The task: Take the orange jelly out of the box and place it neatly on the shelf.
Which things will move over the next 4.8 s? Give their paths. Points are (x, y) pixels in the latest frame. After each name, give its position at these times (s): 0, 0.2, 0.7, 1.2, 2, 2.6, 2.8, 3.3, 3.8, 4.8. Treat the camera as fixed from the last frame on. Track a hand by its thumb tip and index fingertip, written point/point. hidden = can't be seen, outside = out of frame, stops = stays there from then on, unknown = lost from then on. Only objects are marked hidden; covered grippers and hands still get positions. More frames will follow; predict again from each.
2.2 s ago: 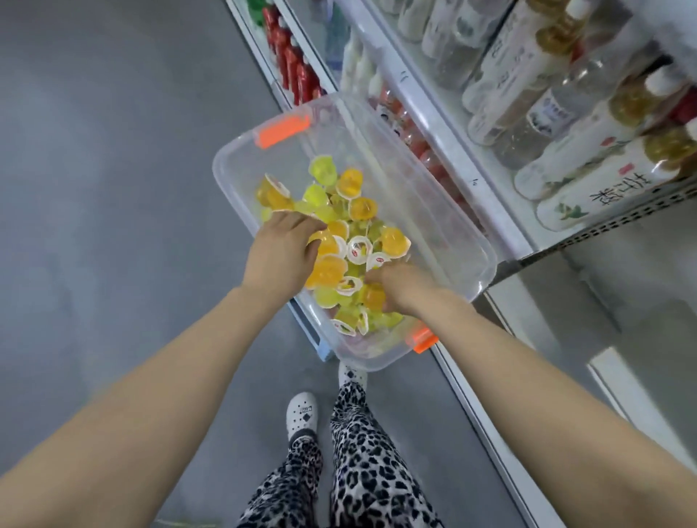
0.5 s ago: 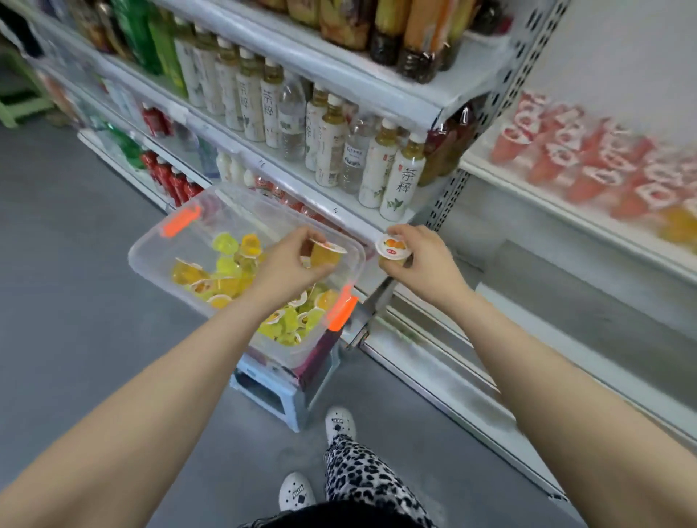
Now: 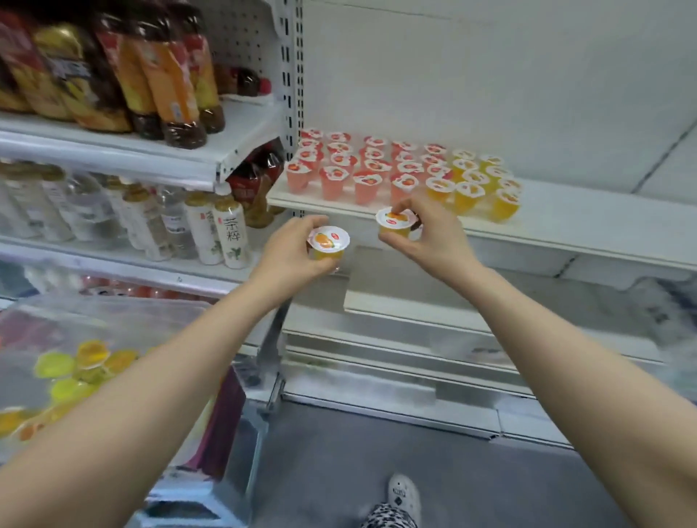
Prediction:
orange jelly cup: (396, 221) (472, 198) (560, 175) (527, 173) (523, 169) stops
orange jelly cup: (327, 243) (406, 215) (519, 164) (514, 151) (539, 180) (530, 183) stops
left hand: (340, 264)/(328, 224) (418, 233)/(405, 198) (537, 175)/(512, 151) (526, 160)/(508, 142) (543, 183)/(531, 166) (543, 170)/(525, 155) (517, 157)/(503, 138) (361, 195)/(350, 173) (129, 372)/(117, 354) (80, 399)/(64, 389)
right hand: (382, 236)/(394, 218) (459, 211)/(470, 195) (553, 182)/(561, 169) (521, 179)/(528, 169) (563, 175)/(547, 161) (558, 166)/(550, 151) (543, 156)/(535, 141) (412, 186)/(403, 168) (216, 328)/(209, 311) (167, 351)/(149, 345)

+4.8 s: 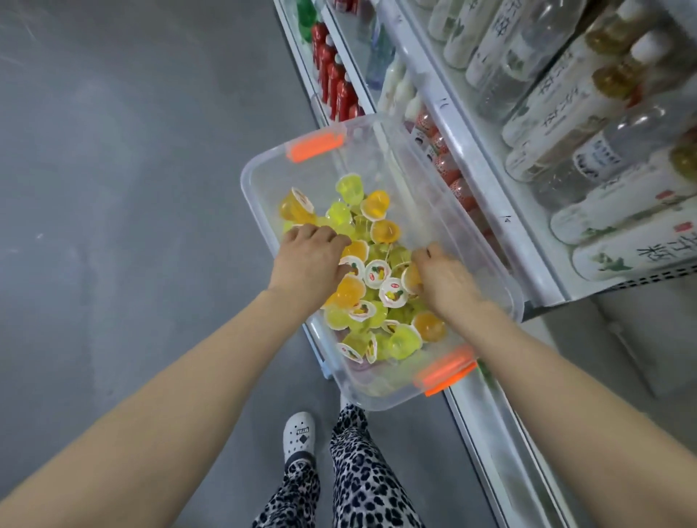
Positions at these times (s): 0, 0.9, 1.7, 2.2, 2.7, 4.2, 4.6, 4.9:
orange jelly cup: (413, 279) (448, 270) outside hidden hidden outside stops
orange jelly cup: hidden (370, 266) (696, 438) outside hidden outside stops
left hand: (348, 265)/(346, 240) (371, 285)/(377, 255) outside unknown
right hand: (428, 282)/(420, 258) (436, 283)/(445, 236) outside unknown

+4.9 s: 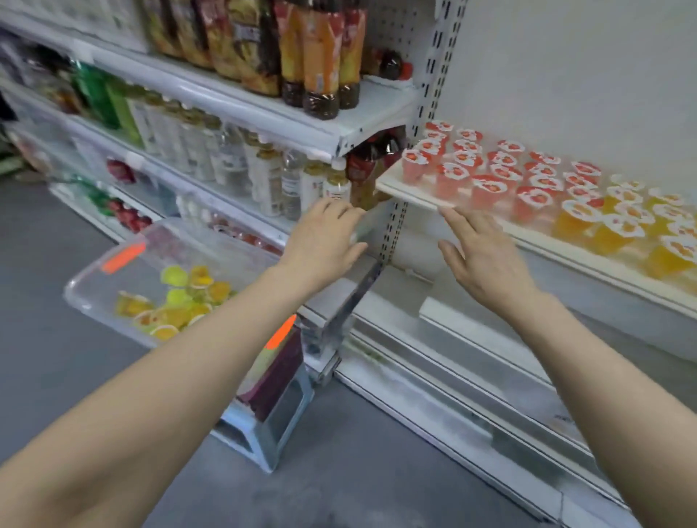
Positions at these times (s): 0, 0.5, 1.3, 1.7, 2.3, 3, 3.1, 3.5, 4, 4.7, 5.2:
orange jelly cup: (200, 277) (200, 277) (195, 279) (225, 308) (237, 305) (333, 283) (374, 293) (626, 359) outside outside outside
orange jelly cup: hidden hidden hidden hidden (178, 311) (257, 265) (293, 268) (524, 312) outside outside outside
left hand: (365, 244)/(359, 209) (155, 310)/(147, 290) (142, 298)/(138, 283) (157, 300)/(158, 288) (168, 318)/(180, 301) (264, 285)/(267, 255) (301, 289)/(305, 258) (524, 338)/(528, 294) outside outside outside
right hand: (445, 242)/(448, 211) (232, 294)/(233, 277) (218, 282)/(210, 279) (243, 299)/(235, 295) (228, 316)/(239, 299) (318, 287)/(339, 275) (358, 295)/(380, 287) (598, 358)/(633, 355) outside outside outside

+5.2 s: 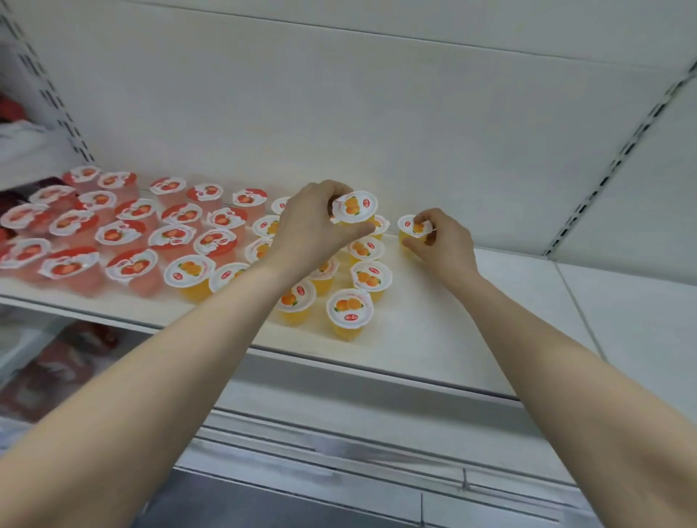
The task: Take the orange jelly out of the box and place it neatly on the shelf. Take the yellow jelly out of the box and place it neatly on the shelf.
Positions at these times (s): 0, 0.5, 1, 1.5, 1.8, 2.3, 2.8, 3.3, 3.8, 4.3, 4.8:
orange jelly cup: (354, 209) (417, 245) (416, 255) (399, 263) stops
left hand: (374, 226)/(353, 197) (423, 258)/(406, 231) (426, 272)/(402, 239) (341, 236)/(324, 196) (152, 290)/(129, 242) outside outside outside outside outside outside
right hand: (404, 241)/(415, 226) (442, 240)/(434, 211) (444, 244)/(440, 222) (401, 229)/(397, 202) (243, 262)/(241, 222) outside outside outside outside outside outside

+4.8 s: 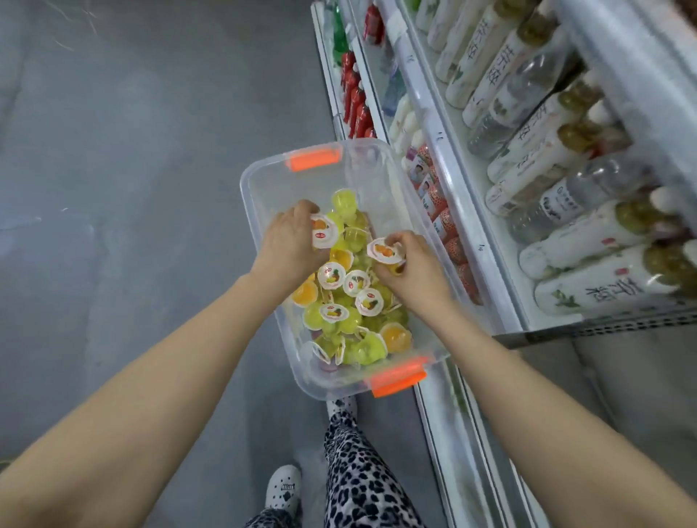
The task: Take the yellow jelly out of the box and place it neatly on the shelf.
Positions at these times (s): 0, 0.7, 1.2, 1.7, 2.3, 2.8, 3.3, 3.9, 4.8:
orange jelly cup: (386, 254) outside hidden hidden hidden hidden hidden hidden hidden
orange jelly cup: (321, 231) (497, 486) outside hidden hidden hidden hidden hidden hidden
left hand: (327, 248)/(314, 211) outside/(512, 483) outside unknown
right hand: (375, 267)/(386, 245) outside unknown

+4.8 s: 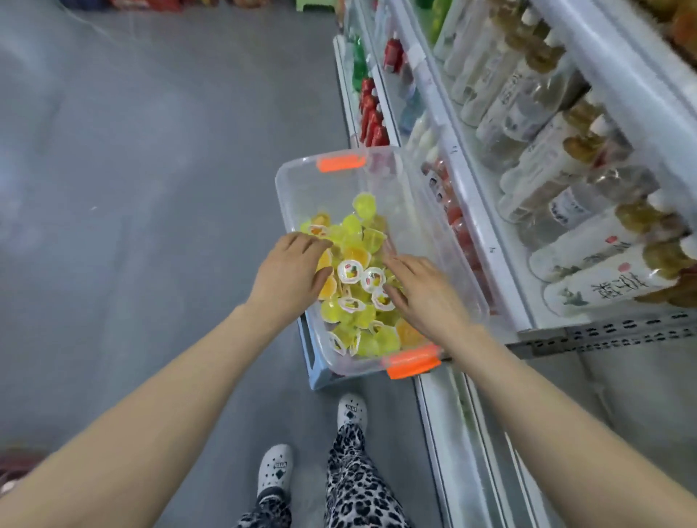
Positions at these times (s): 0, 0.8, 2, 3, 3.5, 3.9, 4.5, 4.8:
orange jelly cup: (355, 256) (355, 253) (405, 251) outside hidden hidden hidden hidden
orange jelly cup: (319, 224) (319, 224) (368, 232) (569, 466) outside hidden hidden hidden
left hand: (327, 272)/(324, 248) (320, 254)/(318, 237) (369, 227)/(373, 223) (574, 504)/(559, 432) outside unknown
right hand: (388, 288)/(386, 262) (358, 259)/(346, 246) (391, 255)/(401, 244) outside unknown

